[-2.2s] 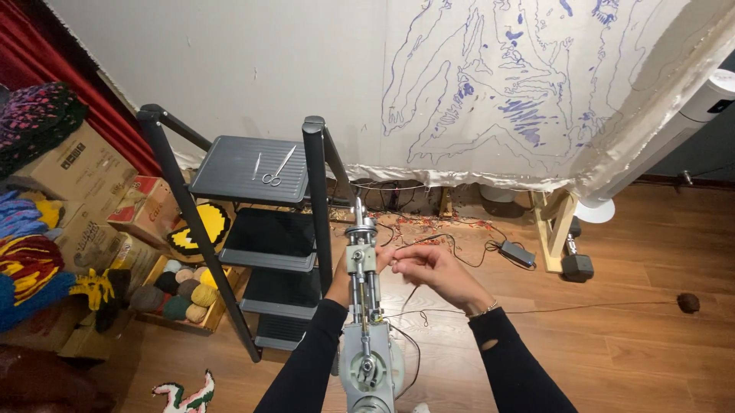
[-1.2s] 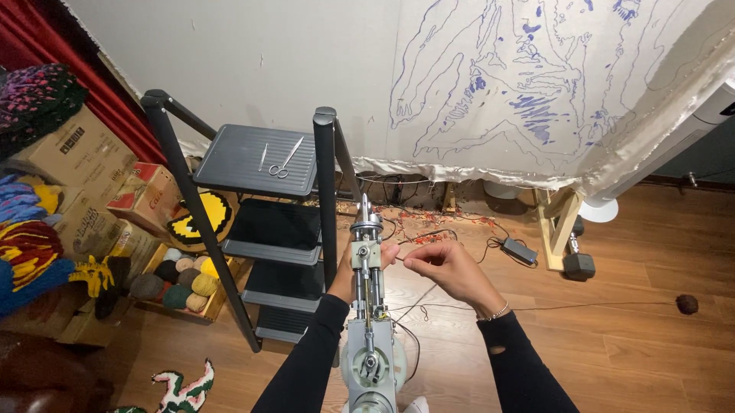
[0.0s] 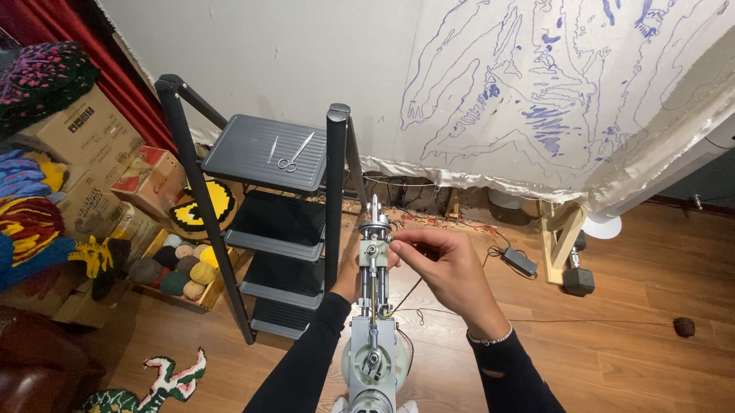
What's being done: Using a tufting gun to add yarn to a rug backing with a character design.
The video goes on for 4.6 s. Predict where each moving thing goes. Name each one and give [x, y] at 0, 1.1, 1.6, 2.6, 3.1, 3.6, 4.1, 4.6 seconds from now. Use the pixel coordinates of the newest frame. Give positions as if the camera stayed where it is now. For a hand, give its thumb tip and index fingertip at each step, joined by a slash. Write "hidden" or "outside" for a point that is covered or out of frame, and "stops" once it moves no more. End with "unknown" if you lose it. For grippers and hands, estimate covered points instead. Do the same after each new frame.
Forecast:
tufting gun: [373, 327] [375, 320] [363, 309] [290, 227] [275, 281] [259, 292] [252, 241] [230, 160]
dark brown yarn strand: [410, 293] [391, 227] [383, 257] [312, 229] [331, 203] [278, 206] [293, 180] [383, 95]
left hand: [396, 255]/[393, 252] [388, 249]/[385, 246] [379, 241]/[371, 236] [329, 218]/[335, 214] [303, 234]/[308, 228] [277, 215]/[272, 217] [285, 166]/[293, 167] [296, 88]/[309, 95]
right hand: [397, 248]/[390, 241] [403, 202]/[398, 200] [384, 218]/[384, 214] [319, 253]/[321, 257] [354, 209]/[353, 216] [283, 211]/[277, 204] [300, 191]/[304, 191] [396, 103]/[395, 110]

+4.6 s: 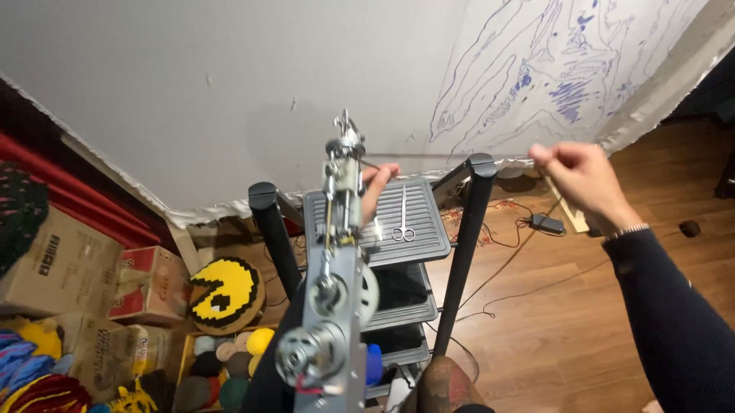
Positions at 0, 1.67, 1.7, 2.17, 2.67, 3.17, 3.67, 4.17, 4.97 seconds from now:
tufting gun: [335, 275] [408, 38] [407, 28] outside outside outside outside outside outside
dark brown yarn strand: [505, 157] [437, 125] [441, 124] [469, 57] outside outside outside outside outside
left hand: [387, 171]/[397, 172] outside outside outside outside outside unknown
right hand: [534, 165]/[527, 171] [583, 210]/[607, 231] [583, 210]/[607, 231] [589, 84]/[615, 119] outside outside outside outside outside

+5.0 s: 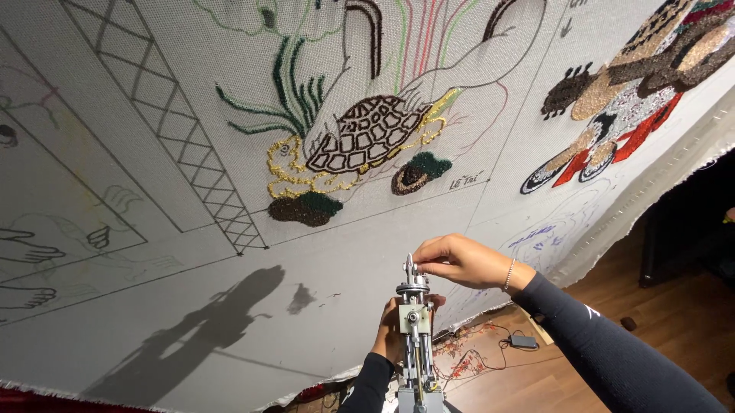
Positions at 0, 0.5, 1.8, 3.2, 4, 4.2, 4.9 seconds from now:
tufting gun: [420, 361] [420, 358] [414, 375] [395, 370] [399, 371] stops
dark brown yarn strand: [434, 338] [435, 332] [436, 322] [418, 320] [418, 321] [417, 318] [414, 313]
wire threader with red and white tassel: [436, 299] [439, 293] [407, 262] [386, 257] [377, 255] stops
left hand: [411, 295]/[432, 297] [422, 292]/[440, 294] [439, 287]/[442, 279] [415, 281]/[414, 262] [408, 280]/[416, 268] [407, 286]/[409, 272] [395, 296]/[395, 289]
right hand: [420, 272]/[413, 267] [422, 261]/[412, 255] [460, 254]/[447, 239] [451, 289]/[439, 270] [434, 302]/[429, 283] [433, 300]/[432, 281] [427, 267]/[422, 254]

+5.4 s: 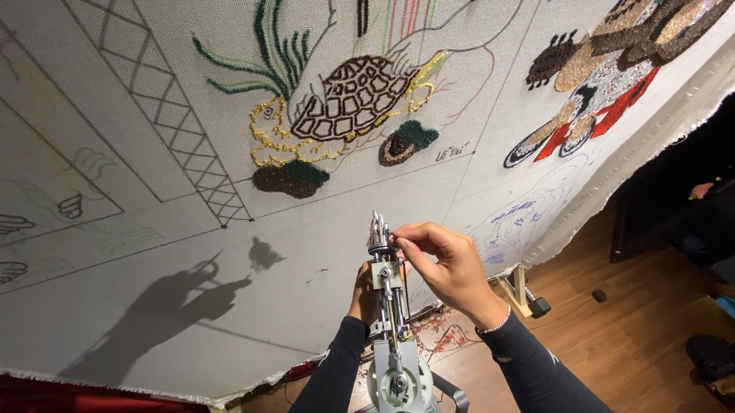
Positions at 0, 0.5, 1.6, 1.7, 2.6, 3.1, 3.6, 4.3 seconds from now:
tufting gun: [395, 346] [400, 344] [402, 347] [402, 345] [398, 347] [407, 344] [404, 340] [425, 331]
dark brown yarn strand: [405, 287] [411, 286] [416, 289] [416, 288] [419, 282] [427, 285] [431, 282] [443, 274]
wire threader with red and white tassel: [372, 236] hidden [364, 226] [360, 238] [489, 316] [452, 336] [514, 306] [441, 240]
left hand: [385, 271]/[386, 264] [391, 271]/[390, 265] [398, 264]/[407, 262] [391, 263]/[399, 260] [408, 261]/[411, 254] [407, 268]/[405, 255] [416, 253]/[410, 254] [405, 250]/[410, 251]
right hand: [406, 244]/[400, 235] [407, 242]/[405, 236] [387, 220]/[375, 210] [388, 219]/[375, 217] [457, 250]/[455, 252] [439, 273]/[436, 277] [482, 260]/[488, 266] [454, 214]/[449, 212]

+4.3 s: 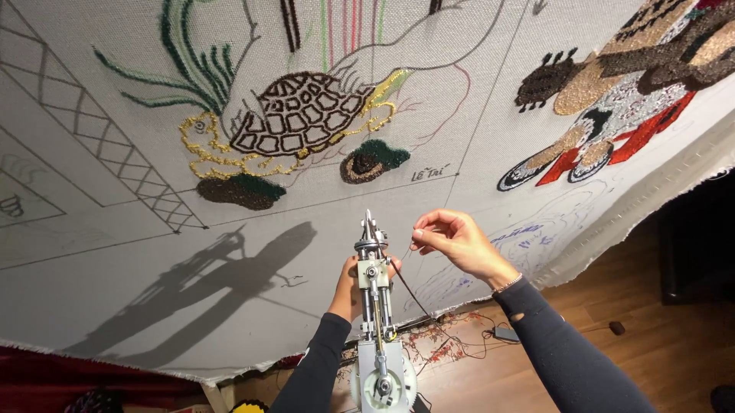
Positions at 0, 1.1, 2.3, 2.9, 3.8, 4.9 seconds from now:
tufting gun: [379, 348] [379, 354] [395, 323] [414, 306] [416, 298] [447, 309]
dark brown yarn strand: [409, 291] [401, 299] [426, 247] [465, 235] [484, 233] [465, 269]
wire threader with red and white tassel: [404, 258] [443, 220] [469, 220] stops
left hand: [374, 262]/[380, 263] [364, 276]/[370, 281] [340, 269]/[343, 269] [352, 268]/[342, 270] [349, 268]/[347, 274] [389, 270]/[388, 281]
right hand: [420, 234]/[416, 231] [466, 177]/[470, 177] [481, 266]/[472, 278] [553, 251]/[542, 261] [592, 251]/[581, 258] [481, 275]/[475, 278]

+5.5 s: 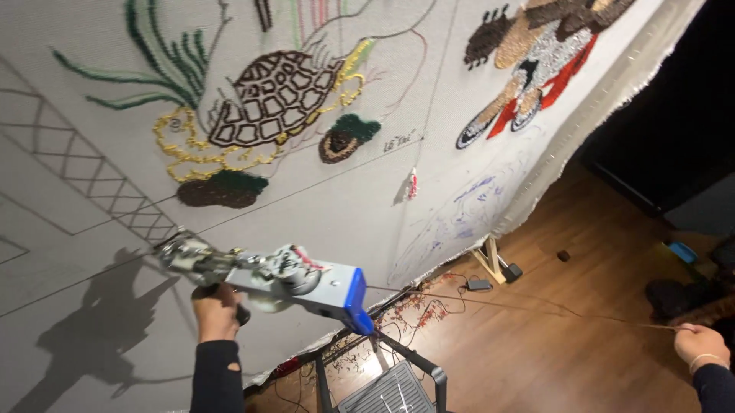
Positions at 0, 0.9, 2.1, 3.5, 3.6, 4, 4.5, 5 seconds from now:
tufting gun: [273, 279] [343, 241] [461, 162] [562, 98] [562, 95] stops
dark brown yarn strand: [528, 309] [556, 150] [434, 150] stops
left hand: [229, 280]/[235, 288] [290, 234]/[293, 239] [363, 163]/[360, 159] [452, 76]/[447, 78] stops
right hand: [679, 316]/[676, 323] outside [507, 215]/[485, 212] [583, 160]/[549, 162] [585, 156]/[549, 160] [584, 150]/[550, 156] stops

